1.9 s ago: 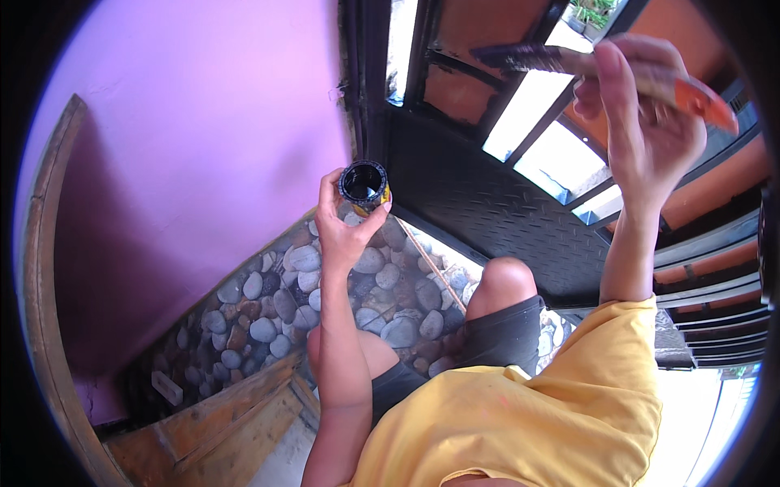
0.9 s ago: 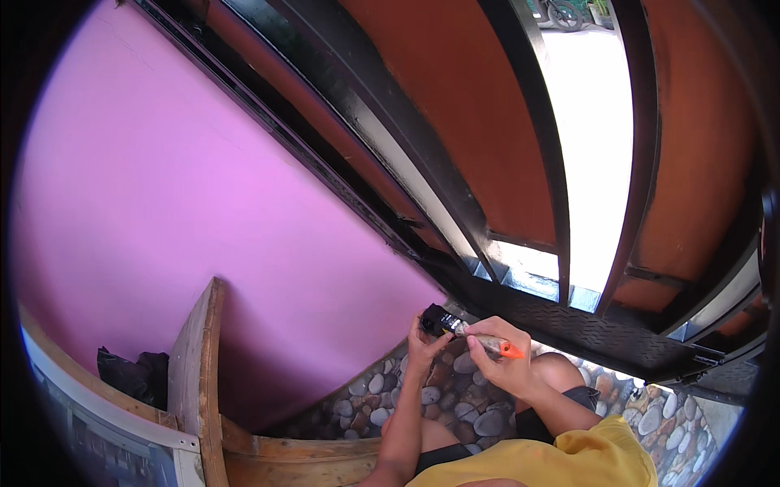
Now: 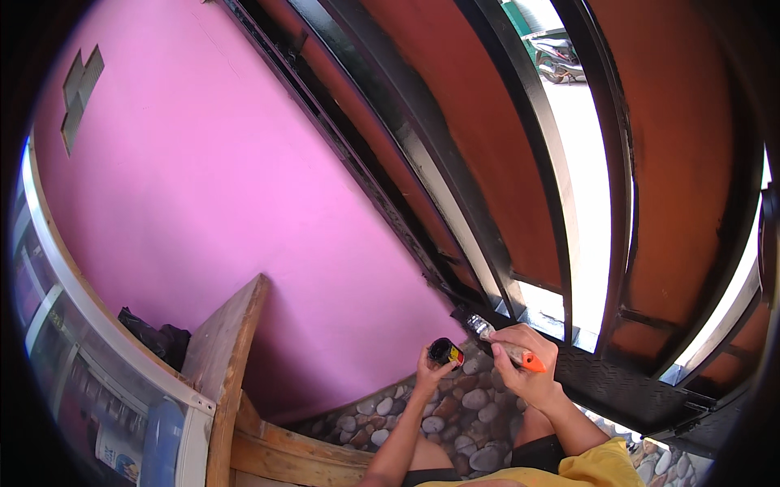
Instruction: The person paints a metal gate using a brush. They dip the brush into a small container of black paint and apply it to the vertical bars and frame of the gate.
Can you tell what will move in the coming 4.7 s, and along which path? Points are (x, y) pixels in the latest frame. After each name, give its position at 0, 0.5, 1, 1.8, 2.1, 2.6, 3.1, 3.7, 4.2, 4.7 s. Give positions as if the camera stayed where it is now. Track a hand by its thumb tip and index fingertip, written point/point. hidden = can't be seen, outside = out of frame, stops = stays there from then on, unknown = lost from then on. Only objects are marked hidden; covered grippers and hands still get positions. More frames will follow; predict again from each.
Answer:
small can of black paint: (445, 354) (457, 361) (475, 368) (498, 372) (503, 373) (501, 371) (495, 364) (516, 353) stops
paintbrush with orange-tipped handle: (502, 342) (484, 352) (497, 355) (511, 356) (509, 357) (517, 344) (516, 370) (535, 344) (532, 313) (531, 316)
left hand: (456, 362)/(442, 343) (467, 372)/(454, 347) (488, 381)/(474, 354) (506, 386)/(494, 358) (509, 387)/(498, 358) (509, 387)/(496, 359) (505, 378)/(489, 352) (527, 367)/(511, 341) stops
right hand: (493, 346)/(494, 333) (473, 353)/(477, 346) (488, 355)/(493, 349) (509, 344)/(511, 356) (500, 352)/(508, 358) (518, 327)/(523, 335) (518, 367)/(518, 365) (538, 340)/(538, 335) (526, 312)/(529, 302) (524, 317)/(529, 319)

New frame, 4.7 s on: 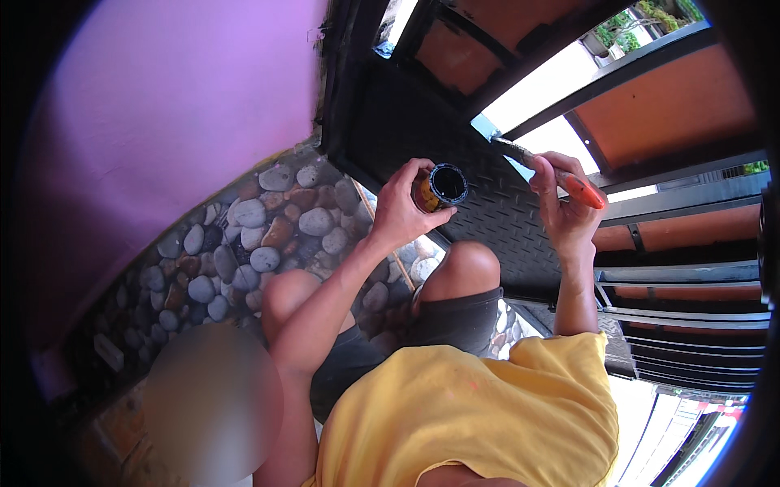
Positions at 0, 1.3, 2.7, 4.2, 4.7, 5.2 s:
small can of black paint: (440, 187) (431, 186) (408, 185) (411, 188) (408, 187) (400, 181)
paintbrush with orange-tipped handle: (546, 168) (533, 176) (670, 123) hidden (533, 173) hidden
left hand: (451, 210)/(433, 170) (442, 208)/(421, 168) (425, 205)/(402, 165) (427, 208)/(406, 169) (423, 208)/(401, 169) (419, 201)/(396, 162)
right hand: (531, 162)/(543, 169) (510, 172)/(519, 170) (655, 113)/(659, 102) unknown

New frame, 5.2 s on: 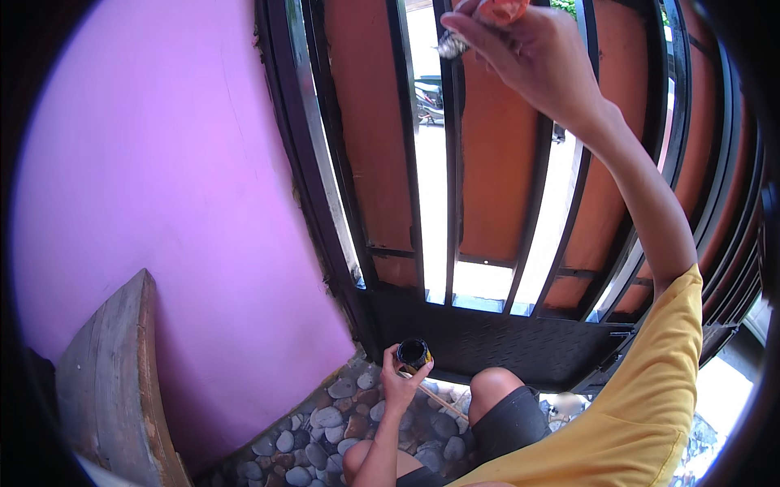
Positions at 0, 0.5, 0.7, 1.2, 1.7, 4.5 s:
paintbrush with orange-tipped handle: (473, 29) (442, 119) (444, 4) (437, 52) outside (470, 87)
right hand: (455, 36)/(460, 26) (439, 147)/(444, 130) outside (407, 52)/(439, 60) outside (455, 83)/(456, 64)

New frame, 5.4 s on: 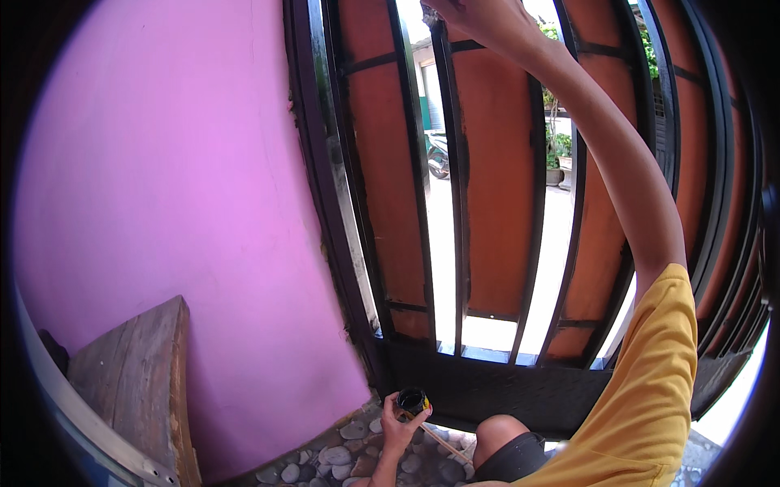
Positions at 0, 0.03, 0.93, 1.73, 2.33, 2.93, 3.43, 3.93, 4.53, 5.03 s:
small can of black paint: (412, 403) (413, 403) (410, 404) (345, 360) (297, 156) (374, 76) (370, 73) (363, 73) (396, 50) (413, 54)
paintbrush with orange-tipped handle: (431, 10) (430, 3) (462, 363) (350, 286) outside outside outside outside outside outside
left hand: (428, 409)/(405, 395) (429, 410)/(406, 395) (425, 414)/(397, 398) (366, 368)/(329, 351) (320, 157)/(290, 152) (383, 72)/(385, 74) (378, 70)/(381, 71) (373, 68)/(374, 72) (400, 48)/(399, 48) (421, 49)/(416, 55)
right hand: outside/(437, 4) outside (468, 357)/(461, 357) (345, 289)/(337, 288) outside outside outside outside outside outside

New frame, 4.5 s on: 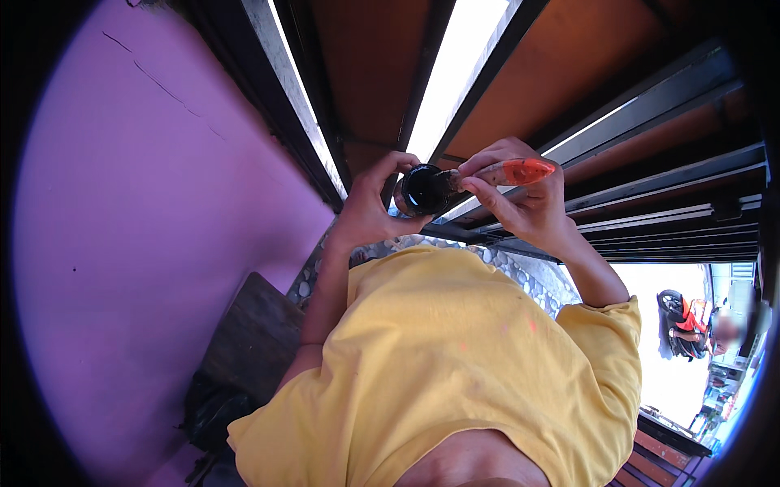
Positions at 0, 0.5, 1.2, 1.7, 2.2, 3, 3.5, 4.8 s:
small can of black paint: (422, 191) (432, 188) (433, 190) (434, 191) (352, 170) (328, 175) stops
paintbrush with orange-tipped handle: (481, 177) (516, 167) (537, 189) (559, 160) (460, 202) (470, 195) (487, 186) (529, 163)
left hand: (428, 218)/(421, 165) (440, 219)/(432, 163) (439, 216)/(431, 167) (445, 217)/(433, 167) (372, 195)/(352, 145) (352, 194)/(325, 150) (341, 198)/(312, 154) (348, 197)/(323, 156)
right hand: (465, 188)/(470, 181) (522, 169)/(518, 164) (546, 214)/(533, 194) (568, 160)/(561, 150) (463, 213)/(456, 201) (467, 206)/(458, 193) (474, 199)/(469, 187) (518, 178)/(504, 172)

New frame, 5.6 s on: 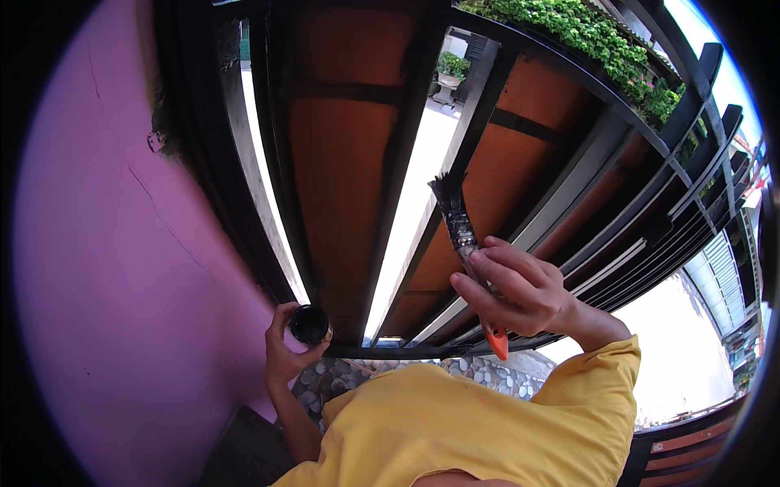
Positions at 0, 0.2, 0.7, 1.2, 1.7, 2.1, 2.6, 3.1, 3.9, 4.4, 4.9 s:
small can of black paint: (310, 325) (310, 323) (315, 324) (319, 324) (323, 320) (328, 323) (353, 322) (414, 317) (430, 323) (407, 311) (397, 321)
paintbrush with orange-tipped handle: (472, 262) (494, 243) (492, 251) (478, 231) (432, 300) (431, 315) (499, 293) (511, 275) (511, 280) (530, 276) (570, 183)
left hand: (327, 344)/(303, 309) (324, 342)/(301, 307) (335, 342)/(311, 306) (337, 342)/(316, 307) (338, 341)/(320, 299) (338, 346)/(322, 302) (363, 347)/(345, 296) (429, 340)/(415, 294) (445, 345)/(431, 296) (426, 334)/(403, 291) (416, 339)/(390, 298)
right hand: (476, 274)/(458, 279) (486, 250)/(477, 239) (490, 262)/(479, 258) (476, 253)/(464, 248) (435, 315)/(427, 304) (432, 325)/(424, 311) (491, 298)/(500, 288) (506, 281)/(506, 279) (513, 283)/(506, 282) (523, 291)/(532, 274) (549, 189)/(585, 177)

